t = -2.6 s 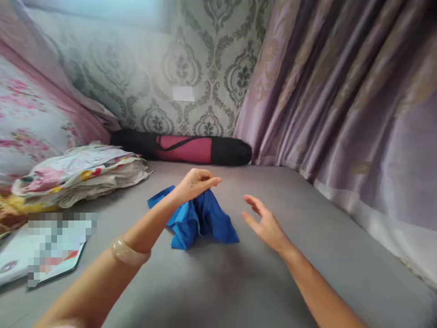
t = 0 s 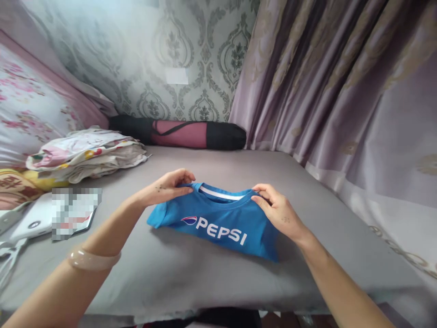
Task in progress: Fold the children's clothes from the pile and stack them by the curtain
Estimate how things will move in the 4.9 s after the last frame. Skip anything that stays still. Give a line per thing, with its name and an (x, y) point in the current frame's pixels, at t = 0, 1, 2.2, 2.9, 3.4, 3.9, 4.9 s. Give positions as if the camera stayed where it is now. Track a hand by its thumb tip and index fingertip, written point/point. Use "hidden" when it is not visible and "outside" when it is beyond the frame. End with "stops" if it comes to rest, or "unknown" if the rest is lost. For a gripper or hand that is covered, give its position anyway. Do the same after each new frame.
blue Pepsi T-shirt: (213, 230) (219, 181) (223, 156) (230, 167) (229, 161) (223, 168) (213, 223)
left hand: (195, 190)/(195, 185) (194, 95)/(189, 96) (193, 108)/(188, 112) (205, 113)/(199, 119) (196, 97)/(198, 98) (123, 17)/(131, 16) (200, 167)/(201, 169)
right hand: (253, 197)/(251, 192) (277, 102)/(271, 105) (271, 118)/(270, 122) (262, 113)/(261, 120) (274, 101)/(270, 107) (343, 79)/(328, 76) (237, 174)/(238, 176)

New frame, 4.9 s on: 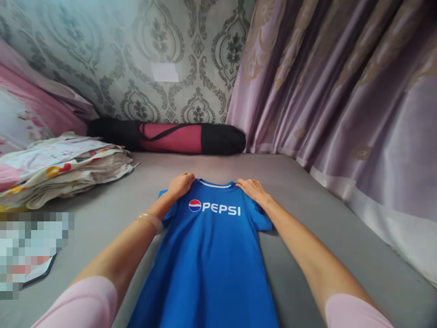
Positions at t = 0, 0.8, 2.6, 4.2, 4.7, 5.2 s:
blue Pepsi T-shirt: (210, 248) (208, 235) (205, 230) (211, 245) stops
left hand: (194, 179)/(195, 181) (196, 174)/(192, 176) (204, 217)/(204, 197) unknown
right hand: (236, 185)/(238, 186) (224, 176)/(225, 176) (263, 195)/(263, 191) (292, 298)/(277, 298) (297, 309)/(280, 306) (261, 256)/(255, 265)

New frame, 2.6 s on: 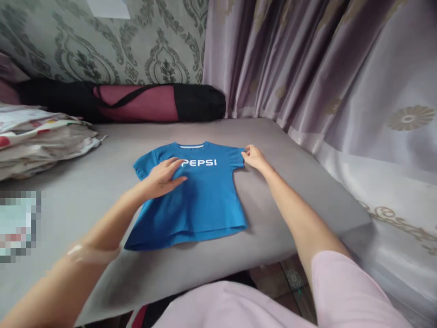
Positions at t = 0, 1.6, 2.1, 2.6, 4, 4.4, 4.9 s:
right hand: (242, 155)/(243, 152) (262, 226)/(251, 228) (265, 232)/(252, 233) (238, 201)/(233, 209) (179, 147)/(180, 149) (174, 143)/(176, 146) (178, 146)/(178, 144)

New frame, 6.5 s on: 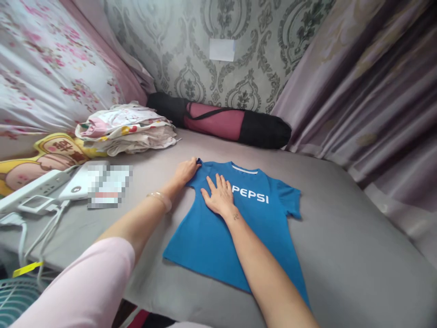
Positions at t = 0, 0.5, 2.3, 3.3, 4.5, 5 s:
blue Pepsi T-shirt: (236, 223) (242, 217) hidden (239, 220) (243, 226) (243, 226)
left hand: (200, 165)/(195, 163) (180, 207)/(171, 217) unknown
right hand: (202, 189)/(208, 177) (202, 189)/(201, 181) (191, 200)/(188, 188) (300, 280)/(308, 295) (258, 215)/(258, 200) outside/(263, 291)

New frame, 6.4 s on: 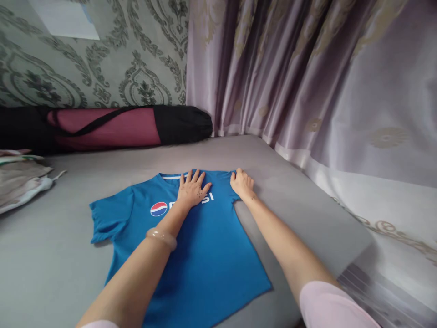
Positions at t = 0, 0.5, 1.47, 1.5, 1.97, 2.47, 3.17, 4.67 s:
blue Pepsi T-shirt: (186, 232) (184, 233) (183, 242) (183, 242) (184, 248) (179, 257) (168, 259) (168, 259)
left hand: (210, 183)/(205, 172) (211, 182)/(206, 175) (241, 179)/(233, 173) (240, 179)/(234, 174) (226, 167)/(227, 169) (188, 176)/(182, 178) (204, 217)/(207, 211) outside/(250, 296)
right hand: (234, 173)/(236, 173) (254, 228)/(257, 237) (258, 255)/(261, 267) (257, 255)/(260, 266) (256, 260)/(258, 265) (233, 292)/(219, 283) (213, 193)/(203, 190) (175, 193)/(177, 180)

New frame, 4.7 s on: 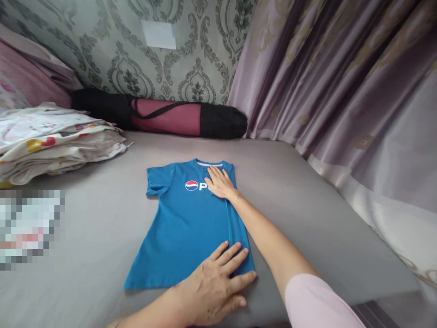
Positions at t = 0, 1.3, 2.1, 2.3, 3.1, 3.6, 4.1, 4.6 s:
blue Pepsi T-shirt: (197, 219) (197, 219) (195, 224) (196, 223) (199, 219) (215, 221) (215, 219) (213, 218)
left hand: (245, 305)/(259, 275) (217, 228)/(216, 238) (144, 247)/(143, 242) (144, 247)/(144, 243) (154, 245)/(154, 239) (193, 252)/(200, 240) (196, 261)/(205, 243) (200, 277)/(207, 265)
right hand: (206, 178)/(208, 168) (224, 248)/(224, 221) (180, 200)/(177, 209) (162, 188)/(156, 193) (165, 169)/(163, 171) (206, 167)/(206, 165) (211, 175)/(211, 171) (216, 175)/(218, 168)

